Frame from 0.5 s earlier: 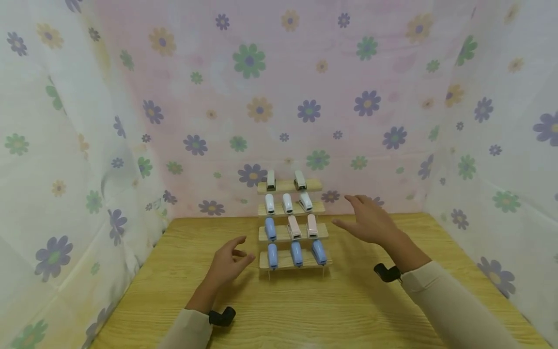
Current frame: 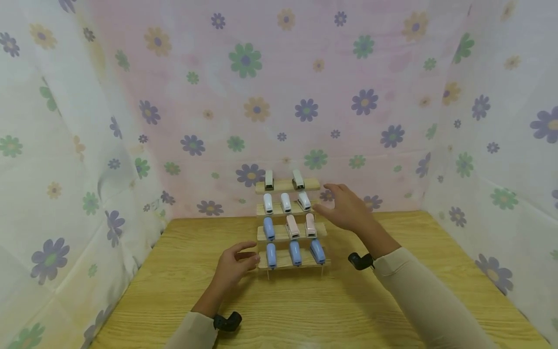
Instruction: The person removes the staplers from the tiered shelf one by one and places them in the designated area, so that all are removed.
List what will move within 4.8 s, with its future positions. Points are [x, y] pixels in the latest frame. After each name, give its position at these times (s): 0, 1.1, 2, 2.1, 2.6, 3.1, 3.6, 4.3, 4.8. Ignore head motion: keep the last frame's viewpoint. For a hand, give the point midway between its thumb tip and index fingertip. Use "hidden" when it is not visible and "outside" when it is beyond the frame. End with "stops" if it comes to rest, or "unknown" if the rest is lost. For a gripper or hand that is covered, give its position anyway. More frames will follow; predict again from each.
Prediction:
pale green mini stapler: [298, 179] [298, 178] [302, 177] [304, 179] [317, 182] [331, 190] [342, 210] [348, 233] [349, 242]
left hand: [262, 251] [266, 261] stops
right hand: [324, 196] [301, 184] [305, 186] [307, 186] [320, 190] [335, 197] [347, 217] [353, 238] [354, 249]

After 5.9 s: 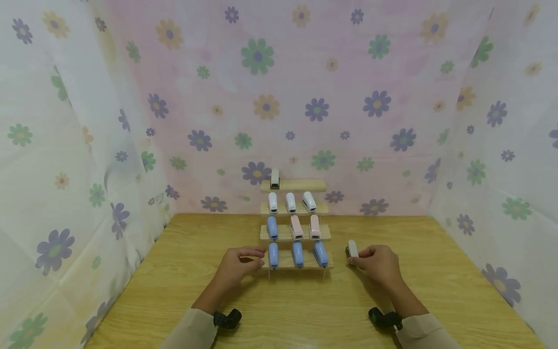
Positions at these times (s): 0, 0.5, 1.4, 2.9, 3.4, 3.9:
right hand: [359, 262] [359, 263] [360, 259] [336, 217] [324, 208] [308, 197]

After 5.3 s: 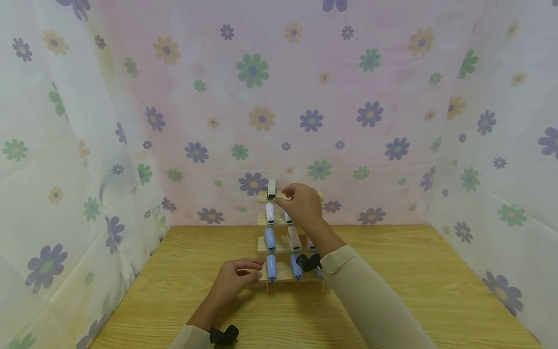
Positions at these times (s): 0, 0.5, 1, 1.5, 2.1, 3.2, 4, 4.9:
pale green mini stapler: [271, 189] [271, 189] [272, 188] [274, 187] [275, 188] [295, 200] [318, 212] [348, 233]
right hand: [283, 197] [277, 193] [276, 195] [281, 194] [281, 195] [304, 207] [328, 221] [358, 243]

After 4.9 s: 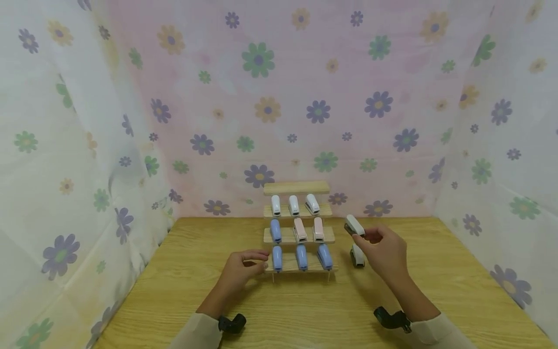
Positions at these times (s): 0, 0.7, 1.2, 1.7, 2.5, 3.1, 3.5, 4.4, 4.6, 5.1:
pale green mini stapler: [354, 227] [369, 236] [374, 242] [376, 250] stops
right hand: [364, 236] [376, 245] [381, 251] [384, 260] [384, 268] [383, 262] [383, 261] [380, 249] [376, 241] [363, 225]

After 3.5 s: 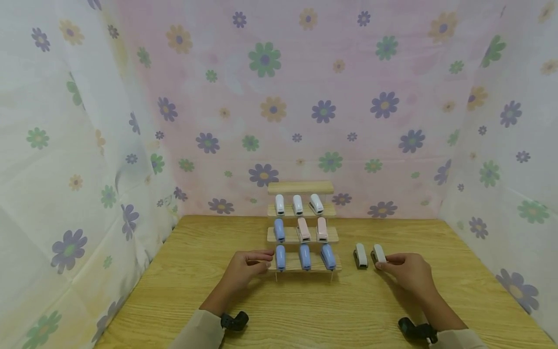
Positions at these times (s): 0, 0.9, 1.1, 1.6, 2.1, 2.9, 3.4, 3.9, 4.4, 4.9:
right hand: [387, 262] [384, 251] [380, 243] [367, 226] [352, 216] [332, 205] [323, 202] [319, 203] [320, 203] [327, 204]

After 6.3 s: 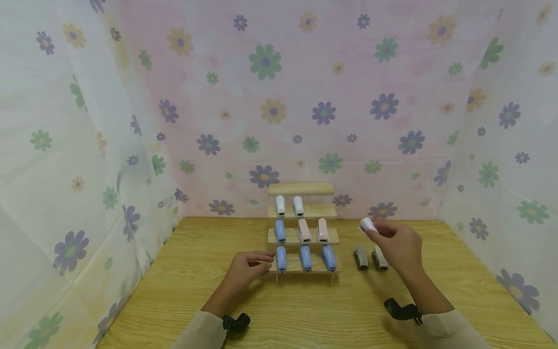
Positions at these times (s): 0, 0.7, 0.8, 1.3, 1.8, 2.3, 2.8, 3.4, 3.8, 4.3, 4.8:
white mini stapler: [367, 227] [387, 239] [388, 240] [395, 249] [396, 253] [396, 256] [396, 257] [396, 258] stops
right hand: [375, 228] [395, 241] [395, 243] [401, 251] [402, 255] [403, 258] [403, 260] [403, 260] [403, 258] [399, 247] [382, 233]

